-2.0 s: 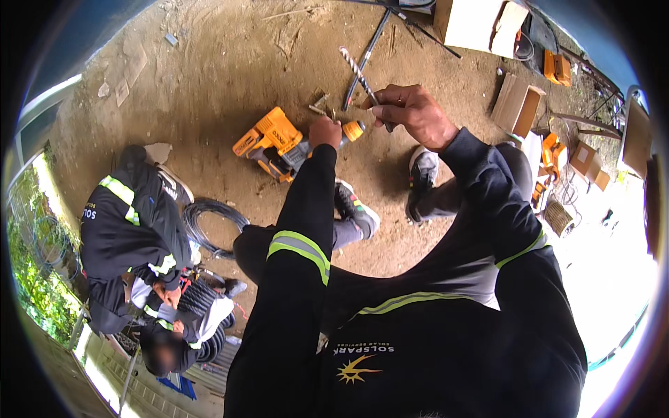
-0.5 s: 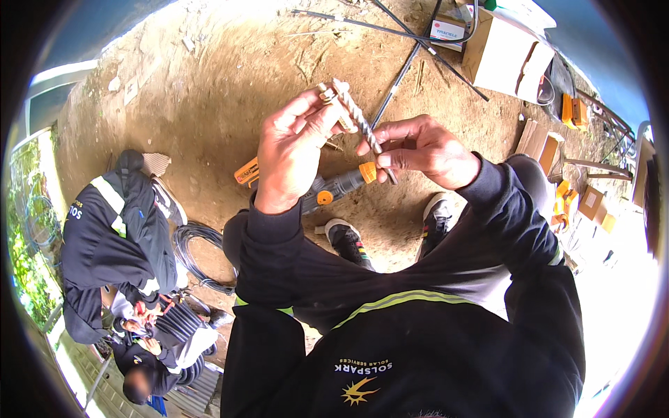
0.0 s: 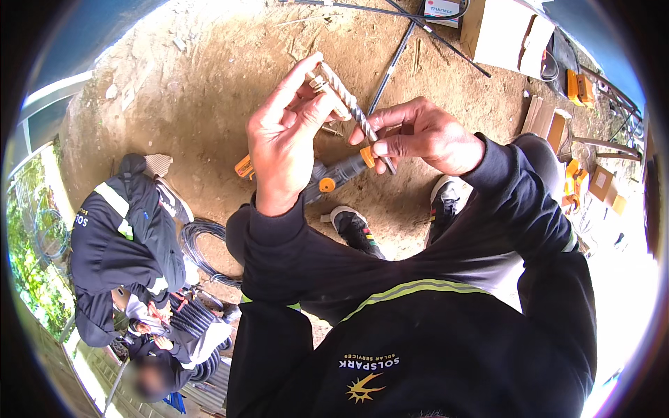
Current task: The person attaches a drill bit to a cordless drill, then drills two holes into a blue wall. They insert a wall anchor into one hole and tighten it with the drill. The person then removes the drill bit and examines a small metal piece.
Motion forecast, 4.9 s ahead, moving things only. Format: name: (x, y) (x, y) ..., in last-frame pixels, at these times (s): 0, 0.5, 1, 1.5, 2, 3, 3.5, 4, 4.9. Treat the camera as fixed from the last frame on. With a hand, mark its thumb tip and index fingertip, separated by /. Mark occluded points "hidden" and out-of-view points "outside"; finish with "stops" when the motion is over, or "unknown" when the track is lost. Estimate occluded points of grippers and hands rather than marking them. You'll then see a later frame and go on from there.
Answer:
steel masonry drill bit: (358, 115) (360, 119) (364, 116) (372, 115) (371, 111) (369, 114) (369, 116) (369, 113) (410, 49)
brass-coloured metal wall anchor: (328, 96) (358, 101) (360, 103) (344, 107) (338, 89) (356, 97) (357, 104) (356, 95) (355, 136)
left hand: (323, 94)/(314, 60) (322, 93)/(313, 56) (325, 90)/(318, 55) (337, 90)/(330, 56) (340, 89)/(332, 57) (341, 93)/(331, 59) (339, 93)/(329, 58) (343, 92)/(331, 56) (350, 138)/(339, 130)
right hand: (374, 149)/(353, 141) (376, 147)/(353, 144) (382, 148)/(359, 142) (388, 148)/(364, 140) (387, 142)/(364, 135) (387, 143)/(363, 138) (386, 145)/(360, 138) (388, 144)/(365, 140) (414, 52)/(403, 47)

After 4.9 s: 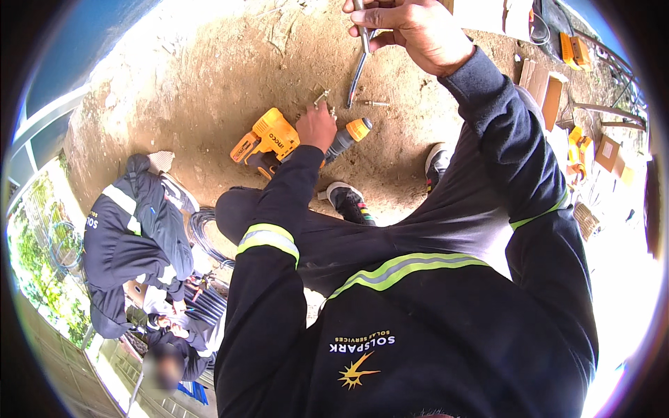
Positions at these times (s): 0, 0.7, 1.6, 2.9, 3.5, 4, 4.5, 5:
yellow and grey cordless drill: (277, 144) (285, 156) hidden (368, 134) (349, 130) (297, 98) (275, 99) (314, 126)
steel masonry drill bit: (361, 16) outside (362, 5) (372, 15) (364, 19) (359, 30) (362, 28) (356, 49)
left hand: (336, 117)/(325, 110) (344, 151)/(337, 132) (301, 216)/(270, 182) (405, 166)/(398, 143) (404, 146)/(392, 115) (377, 102)/(380, 94) (392, 91)/(392, 87) (390, 118)/(387, 115)
right hand: (364, 18)/(353, 15) (378, 16)/(366, 10) (368, 28)/(360, 25) (369, 35)/(355, 35) (365, 46)/(356, 49) (362, 59)/(358, 59) (375, 66)/(356, 54) (345, 59)/(355, 71)

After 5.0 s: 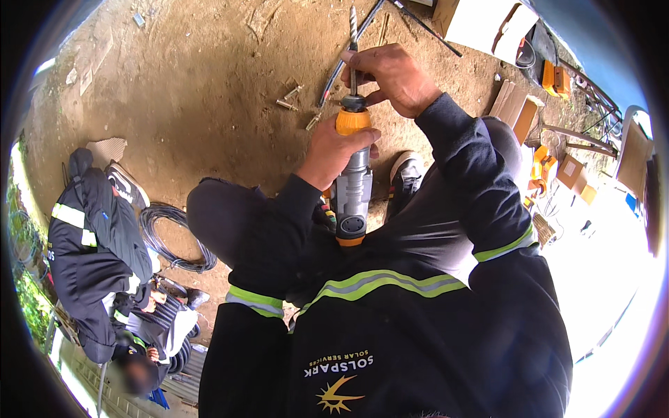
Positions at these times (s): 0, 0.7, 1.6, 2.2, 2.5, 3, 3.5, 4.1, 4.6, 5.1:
yellow and grey cordless drill: (353, 178) (349, 176) (363, 189) (361, 198) (358, 200) (354, 193) (353, 191) (350, 196) (265, 151) (253, 198)
steel masonry drill bit: (353, 52) (350, 46) (383, 87) (377, 104) (371, 100) (359, 78) (357, 65) (347, 67) (123, 102) (76, 234)
left hand: (376, 132)/(371, 127) (370, 134)/(365, 129) (380, 153)/(381, 140) (382, 171)/(380, 154) (377, 171)/(373, 154) (370, 163)/(367, 148) (375, 164)/(367, 150) (374, 170)/(360, 149) (219, 111)/(219, 97) (132, 218)/(148, 197)
right hand: (341, 63)/(346, 75) (338, 54)/(335, 60) (396, 5)/(381, 36) (381, 33)/(366, 60) (368, 42)/(363, 69) (354, 43)/(340, 64) (355, 54)/(337, 66) (360, 68)/(332, 67) (346, 179)/(308, 138) (333, 187)/(293, 159)

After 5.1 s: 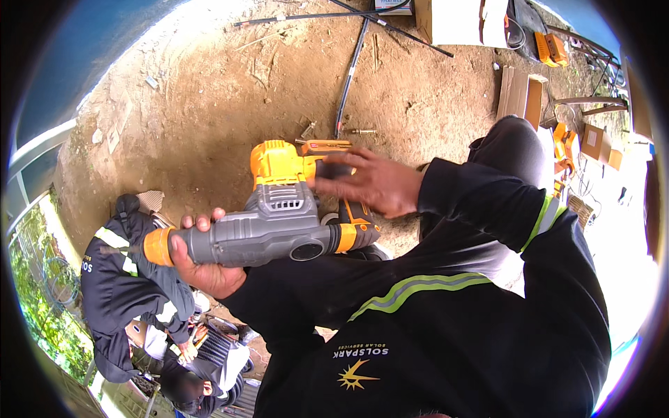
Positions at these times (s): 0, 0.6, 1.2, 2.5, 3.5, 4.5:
yellow and grey cordless drill: (280, 219) (300, 226) (287, 193) (278, 177) (283, 180) (295, 165)
steel masonry drill bit: (121, 250) (165, 209) (168, 155) (181, 147) (183, 147) (187, 139)
left hand: (172, 240)/(187, 224) (208, 210)/(215, 208) (200, 165)/(229, 159) (209, 147)/(237, 149) (216, 148)/(242, 146) (230, 137)/(253, 135)
right hand: (358, 205)/(313, 182) (378, 259)/(342, 238) (351, 241)/(329, 218) (346, 215)/(325, 192) (346, 228)/(326, 204) (355, 210)/(340, 190)

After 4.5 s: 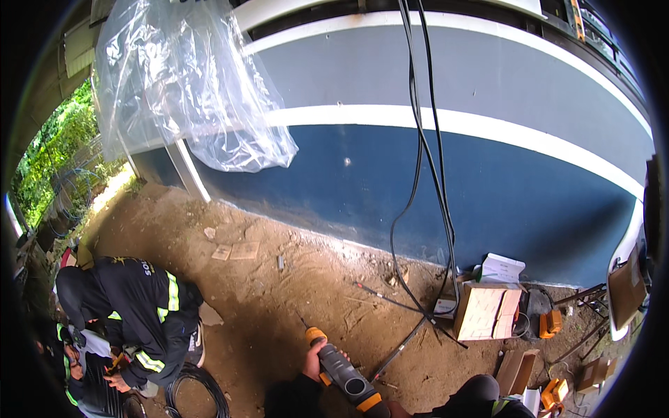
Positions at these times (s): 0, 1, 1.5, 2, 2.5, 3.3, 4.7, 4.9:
yellow and grey cordless drill: (347, 376) outside outside (285, 32) (257, 42) (261, 46) stops
steel masonry drill bit: (302, 321) (264, 307) (284, 7) (332, 16) (329, 11) (332, 16) stops
left hand: (323, 340)/(334, 348) (290, 362)/(328, 386) outside (302, 14)/(345, 33) (293, 31)/(306, 46) (298, 32)/(307, 49) (298, 37)/(305, 53) (297, 38)/(305, 53)
right hand: (366, 415)/(362, 403) outside unknown

